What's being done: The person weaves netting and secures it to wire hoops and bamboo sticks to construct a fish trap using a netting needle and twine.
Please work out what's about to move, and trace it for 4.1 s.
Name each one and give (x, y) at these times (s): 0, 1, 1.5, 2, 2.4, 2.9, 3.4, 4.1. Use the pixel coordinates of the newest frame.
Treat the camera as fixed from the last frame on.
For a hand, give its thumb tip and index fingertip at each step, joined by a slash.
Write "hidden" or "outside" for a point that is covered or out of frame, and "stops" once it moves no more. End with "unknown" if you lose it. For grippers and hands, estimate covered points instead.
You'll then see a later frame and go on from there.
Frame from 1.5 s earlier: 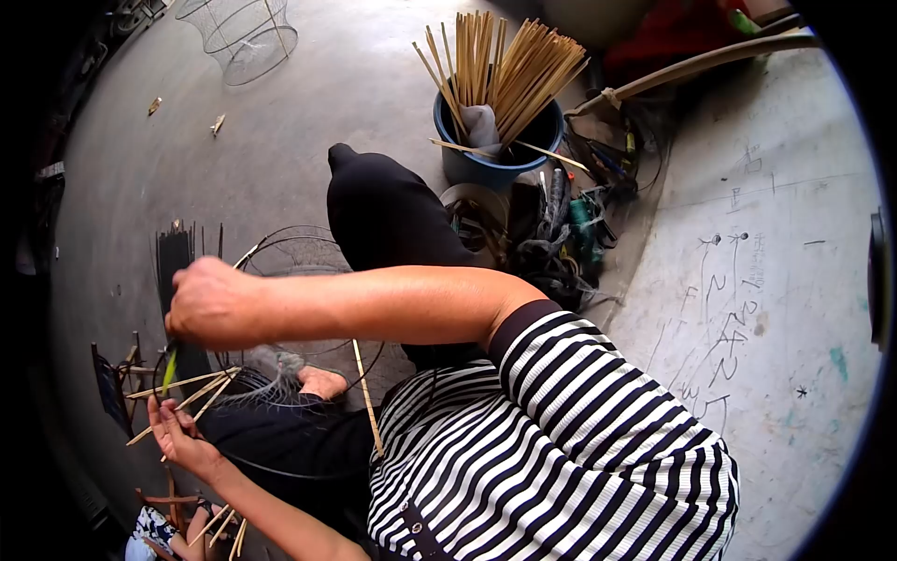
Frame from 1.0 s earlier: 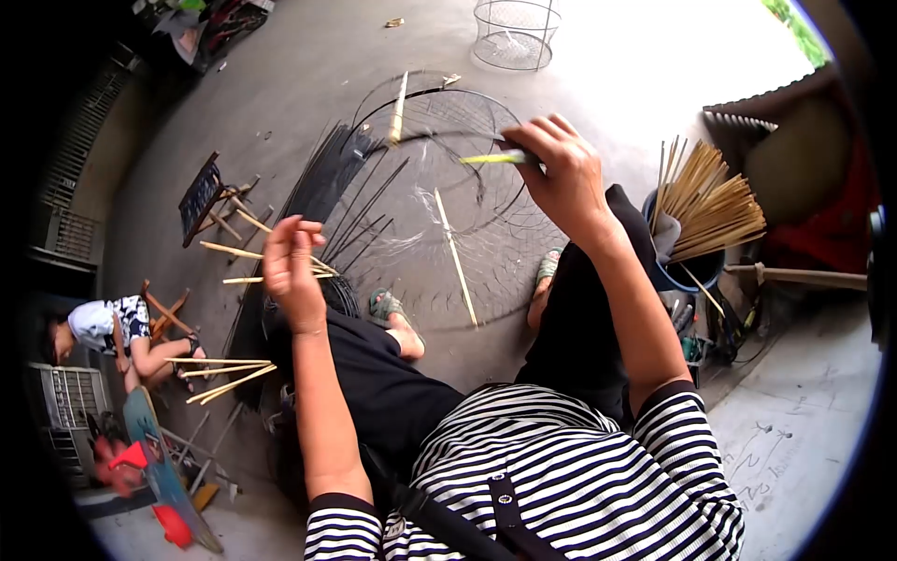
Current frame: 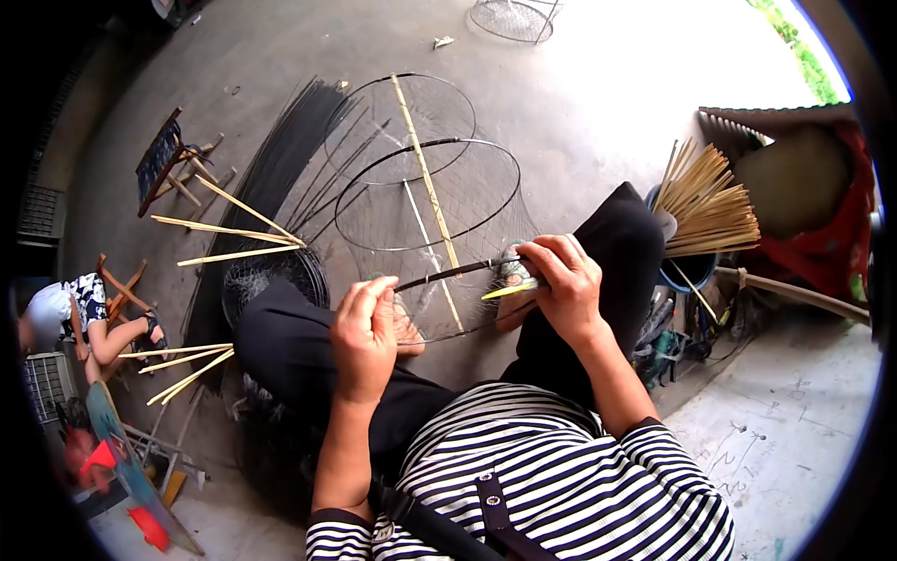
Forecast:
cylindrical net fish trap with wire hoops: (428, 208) (412, 216) (404, 213) (395, 215) (393, 218) (390, 217) (384, 212) (411, 203)
yellow netting needle with twine: (519, 288) (475, 340) (486, 260) (475, 253) (468, 255) (465, 250) (434, 255) (397, 362)
left hand: (387, 291)/(390, 283) (414, 307)/(423, 304) (412, 298)/(423, 281) (407, 299)/(419, 276) (406, 299)/(416, 279) (406, 297)/(410, 277) (402, 298)/(410, 276) (409, 331)/(414, 316)
right hand: (536, 276)/(523, 248) (486, 320)/(470, 294) (510, 266)/(510, 236) (504, 253)/(493, 239) (502, 256)/(486, 244) (486, 247)/(475, 237) (444, 259)/(429, 238) (418, 342)/(383, 323)

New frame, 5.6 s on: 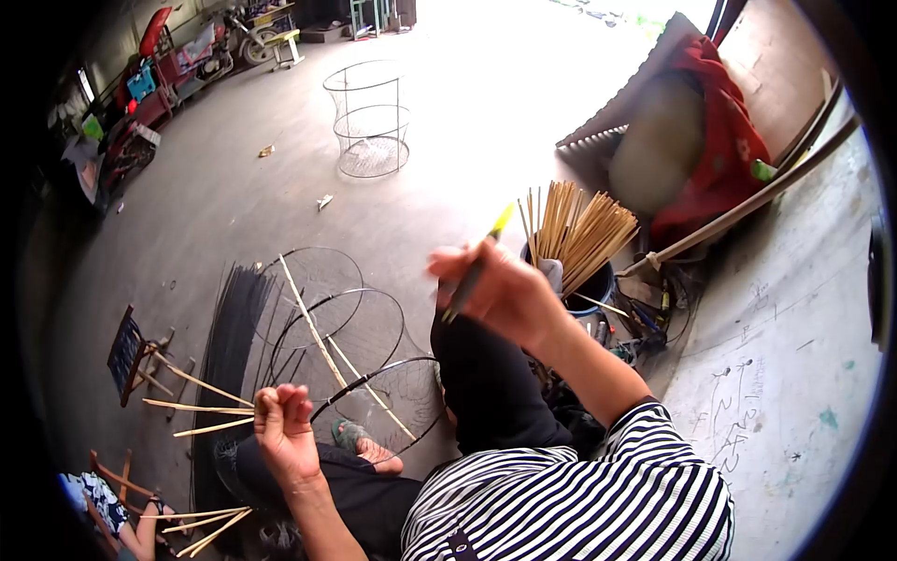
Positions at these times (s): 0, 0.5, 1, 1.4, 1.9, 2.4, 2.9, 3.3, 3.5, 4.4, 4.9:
cylindrical net fish trap with wire hoops: (350, 358) (346, 363) (333, 363) (312, 363) (309, 371) (313, 368) (300, 372) (319, 370) (321, 371) (311, 370) (305, 372)
yellow netting needle with twine: (476, 264) (333, 387) (313, 352) (316, 334) (332, 353) (301, 352) (310, 357) (419, 318) (398, 295) (349, 370) (342, 369)
left hand: (271, 399)/(276, 398) (276, 400)/(282, 411) (294, 381)/(300, 392) (306, 363)/(313, 374) (295, 369)/(302, 378) (307, 357)/(309, 356) (318, 361)/(314, 360) (314, 367)/(317, 373) (310, 371)/(315, 376) (305, 391)/(309, 389) (304, 393)/(308, 392)
right hand: (475, 265)/(454, 285) (345, 378)/(328, 366) (330, 353)/(328, 339) (321, 352)/(301, 331) (345, 353)/(331, 341) (307, 388)/(290, 350) (296, 388)/(293, 373) (418, 345)/(369, 309) (384, 323)/(358, 310) (365, 366)/(350, 355) (355, 366)/(343, 358)

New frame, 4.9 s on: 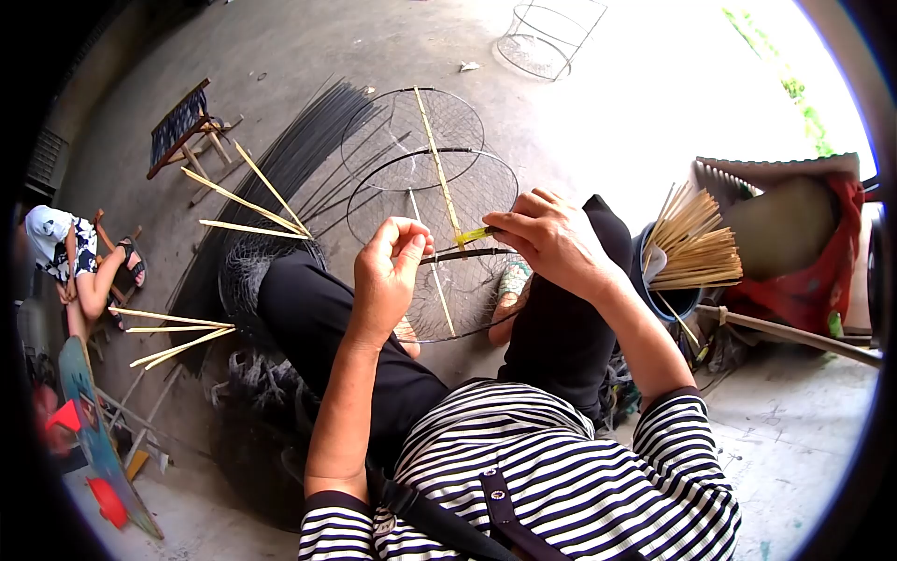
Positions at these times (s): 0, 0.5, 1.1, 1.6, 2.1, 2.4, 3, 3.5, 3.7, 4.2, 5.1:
cylindrical net fish trap with wire hoops: (436, 213) (433, 214) (461, 213) (484, 213) (512, 208) (478, 215) (479, 207) (460, 216) (460, 213) (452, 212) (442, 223)
yellow netting needle with twine: (484, 233) (448, 255) (426, 349) (430, 371) (427, 428) (461, 225) (486, 147) (504, 164) (763, 177) (513, 242) (506, 270)
left hand: (420, 237)/(425, 237) (381, 218)/(407, 212) (454, 238)/(452, 214) (486, 181)/(483, 182) (499, 196)/(500, 207) (415, 185)/(429, 200) (469, 203)/(472, 214) (460, 216)/(457, 218) (462, 224)/(461, 223) (453, 287)/(467, 281) (441, 283)/(459, 276)
right hand: (502, 237)/(492, 222) (443, 276)/(421, 230) (438, 348)/(424, 333) (447, 367)/(431, 351) (466, 363)/(448, 353) (483, 228)/(475, 210) (499, 169)/(502, 155) (493, 198)/(491, 166) (733, 172)/(691, 139) (520, 260)/(526, 235) (542, 295)/(526, 261)

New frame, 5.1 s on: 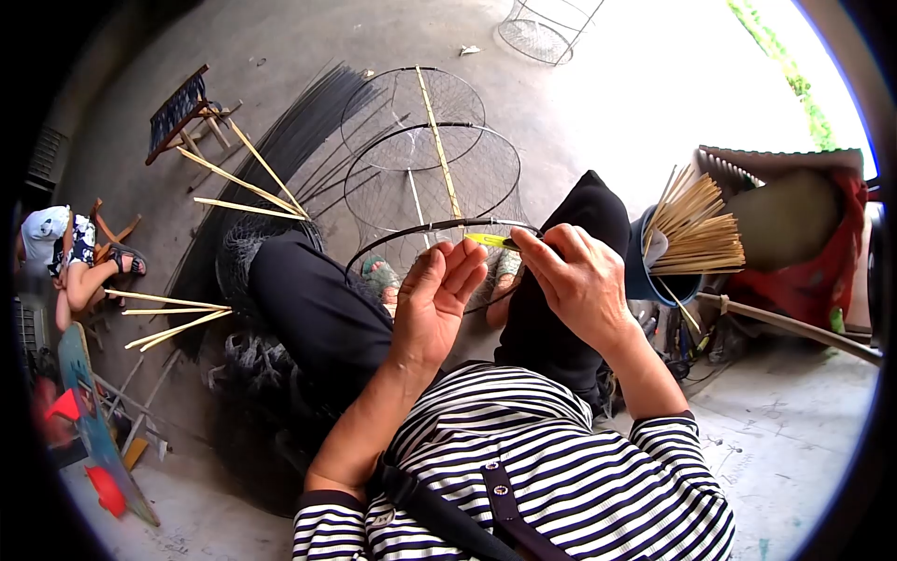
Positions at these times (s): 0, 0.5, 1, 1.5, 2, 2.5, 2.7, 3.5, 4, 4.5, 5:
cylindrical net fish trap with wire hoops: (435, 194) (430, 194) (435, 190) (439, 187) (430, 184) (431, 176) (433, 175) (429, 186) (449, 218) (488, 250) (480, 258)
yellow netting needle with twine: (499, 241) (482, 240) (480, 245) (412, 238) (389, 224) (505, 187) (497, 195) (527, 204) (573, 78) (553, 239) (534, 194)
left hand: (432, 255)/(451, 247) (426, 256)/(445, 247) (428, 256)/(447, 249) (436, 244)/(450, 232) (438, 247)/(447, 237) (433, 244)/(447, 244) (433, 245)/(446, 245) (434, 245)/(446, 243) (509, 285)/(497, 274) (490, 433)/(501, 414) (441, 371)/(426, 348)
right hand: (537, 268)/(519, 231) (504, 254)/(493, 231) (509, 254)/(500, 237) (441, 252)/(439, 228) (410, 231)/(405, 215) (525, 190)/(494, 163) (516, 199)/(485, 174) (540, 235)/(527, 205) (534, 98)/(530, 97) (543, 220)/(523, 180) (456, 242)/(465, 242)

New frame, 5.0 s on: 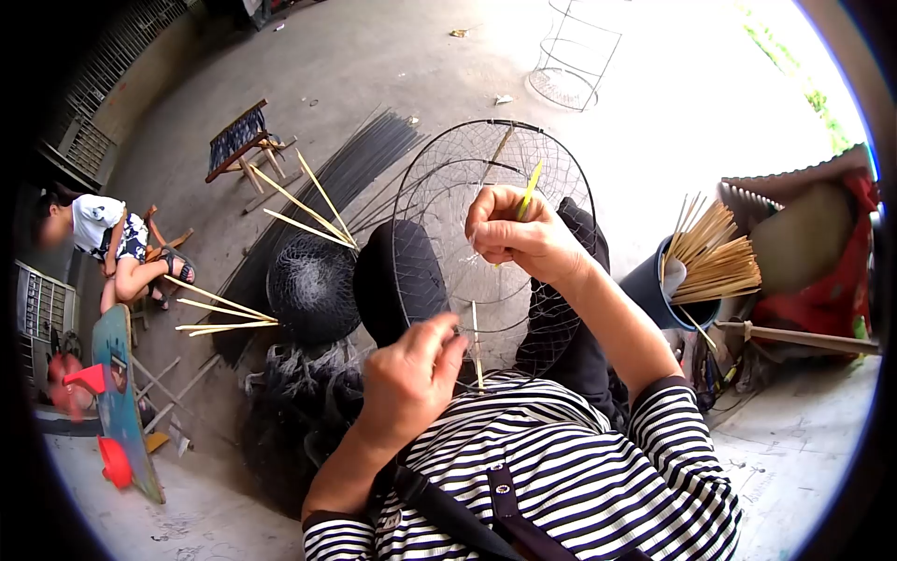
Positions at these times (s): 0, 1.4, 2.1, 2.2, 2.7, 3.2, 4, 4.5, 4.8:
cylindrical net fish trap with wire hoops: (491, 245) (502, 247) (531, 241) (535, 240) (533, 232) (535, 232) (533, 228) (546, 224) (519, 233)
yellow netting needle with twine: (527, 199) (553, 189) (624, 184) (567, 219) (622, 162) (594, 157) (584, 175) (637, 198) (647, 312)
left hand: (461, 338)/(450, 316) (470, 201)/(480, 200) (425, 198)/(444, 159) (434, 199)/(450, 161) (510, 206)/(510, 175) (534, 185)/(530, 187) (524, 206)/(522, 202) (492, 242)/(498, 239) (569, 343)/(568, 334)
right hand: (473, 232)/(480, 235) (494, 193)/(496, 199) (570, 226)/(561, 205) (547, 251)/(527, 224) (567, 195)/(568, 191) (544, 176)/(541, 165) (539, 159)/(536, 173) (587, 211)/(584, 195) (623, 341)/(601, 334)

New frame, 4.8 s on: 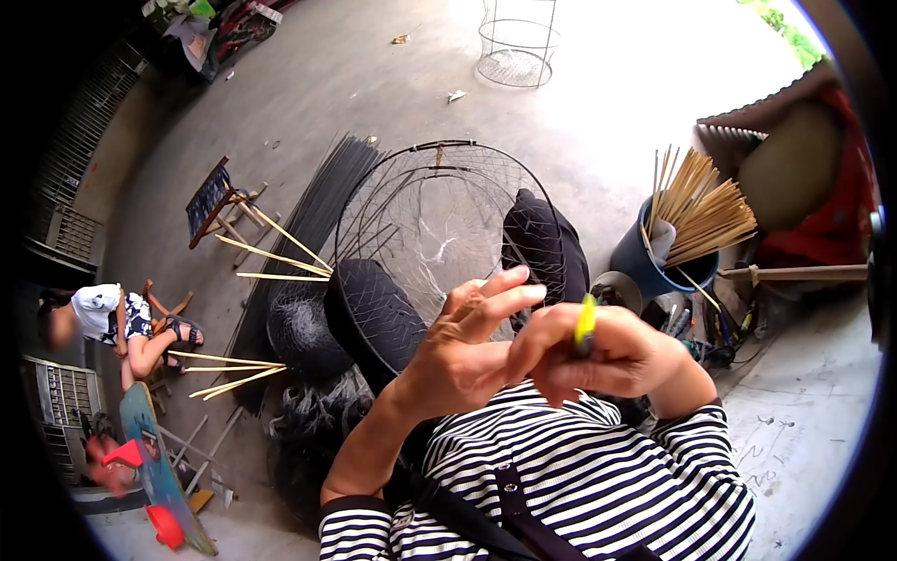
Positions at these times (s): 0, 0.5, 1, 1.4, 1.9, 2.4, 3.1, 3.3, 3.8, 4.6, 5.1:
cylindrical net fish trap with wire hoops: (448, 259) (458, 263) (449, 251) (430, 255) (425, 260) (423, 259) (425, 261) (419, 257) (410, 266) (426, 261) (418, 254)
yellow netting needle with twine: (584, 331) (575, 409) (660, 222) (683, 224) (458, 190) (451, 202) (428, 197) (384, 172) (415, 250) (523, 201) (428, 186)
left hand: (521, 362)/(517, 355) (511, 368)/(520, 361) (479, 380)/(479, 372) (443, 392)/(440, 391) (455, 412)/(448, 407) (457, 412)/(450, 410) (461, 415)/(454, 409) (471, 406)/(464, 401) (419, 386)/(416, 393) (455, 388)/(455, 384) (454, 390)/(451, 388)
right hand: (557, 368)/(531, 364) (556, 414)/(521, 401) (663, 228)/(645, 222) (672, 244)/(660, 230) (497, 210)/(471, 176) (485, 227)/(459, 192) (455, 217)/(437, 187) (397, 206)/(400, 160) (437, 247)/(406, 225) (554, 206)/(535, 175) (468, 184)/(433, 173)

